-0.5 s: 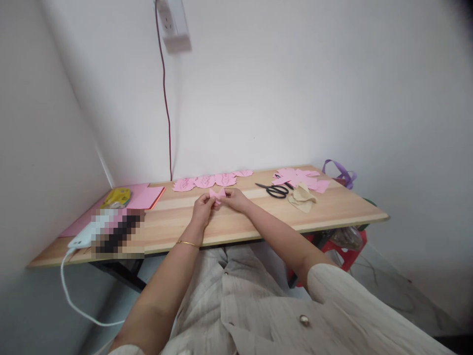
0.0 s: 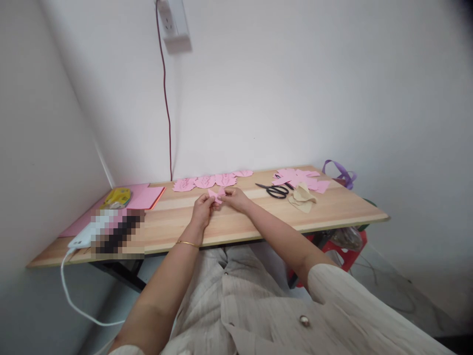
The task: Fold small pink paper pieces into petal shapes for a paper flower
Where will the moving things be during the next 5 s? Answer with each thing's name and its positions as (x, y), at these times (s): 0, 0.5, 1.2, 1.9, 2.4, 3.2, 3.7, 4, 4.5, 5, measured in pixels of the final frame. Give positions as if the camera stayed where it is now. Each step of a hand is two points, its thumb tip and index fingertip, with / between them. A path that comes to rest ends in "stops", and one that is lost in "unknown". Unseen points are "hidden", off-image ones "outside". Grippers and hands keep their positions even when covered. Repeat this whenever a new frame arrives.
right hand: (218, 198)/(222, 199) (218, 199)/(219, 200) (219, 196)/(221, 197) (218, 198)/(222, 196) (221, 202)/(217, 187) (221, 199)/(219, 199) (222, 197)/(221, 197) stops

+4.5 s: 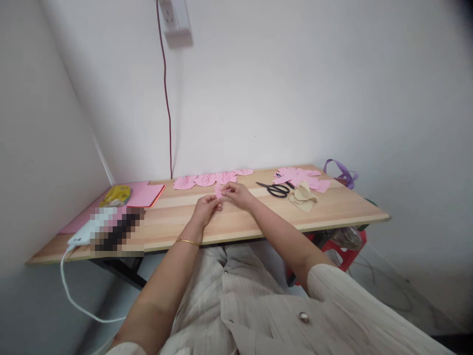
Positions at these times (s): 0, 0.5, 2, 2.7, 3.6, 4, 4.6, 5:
small folded pink paper piece: (219, 191) (219, 194) (218, 192) (220, 195) (222, 202) (220, 203) (221, 202) (223, 200)

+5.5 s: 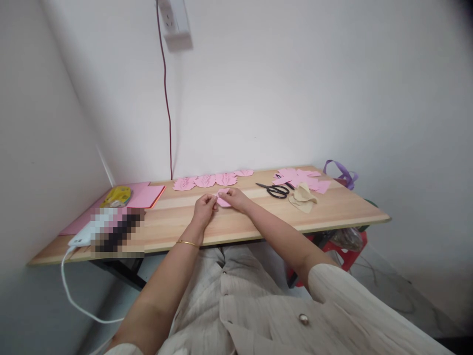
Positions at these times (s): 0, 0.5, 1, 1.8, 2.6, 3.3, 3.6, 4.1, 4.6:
small folded pink paper piece: (222, 201) (222, 196) (220, 194) (220, 193) (221, 193) (220, 194) (221, 195) (222, 198) (216, 193)

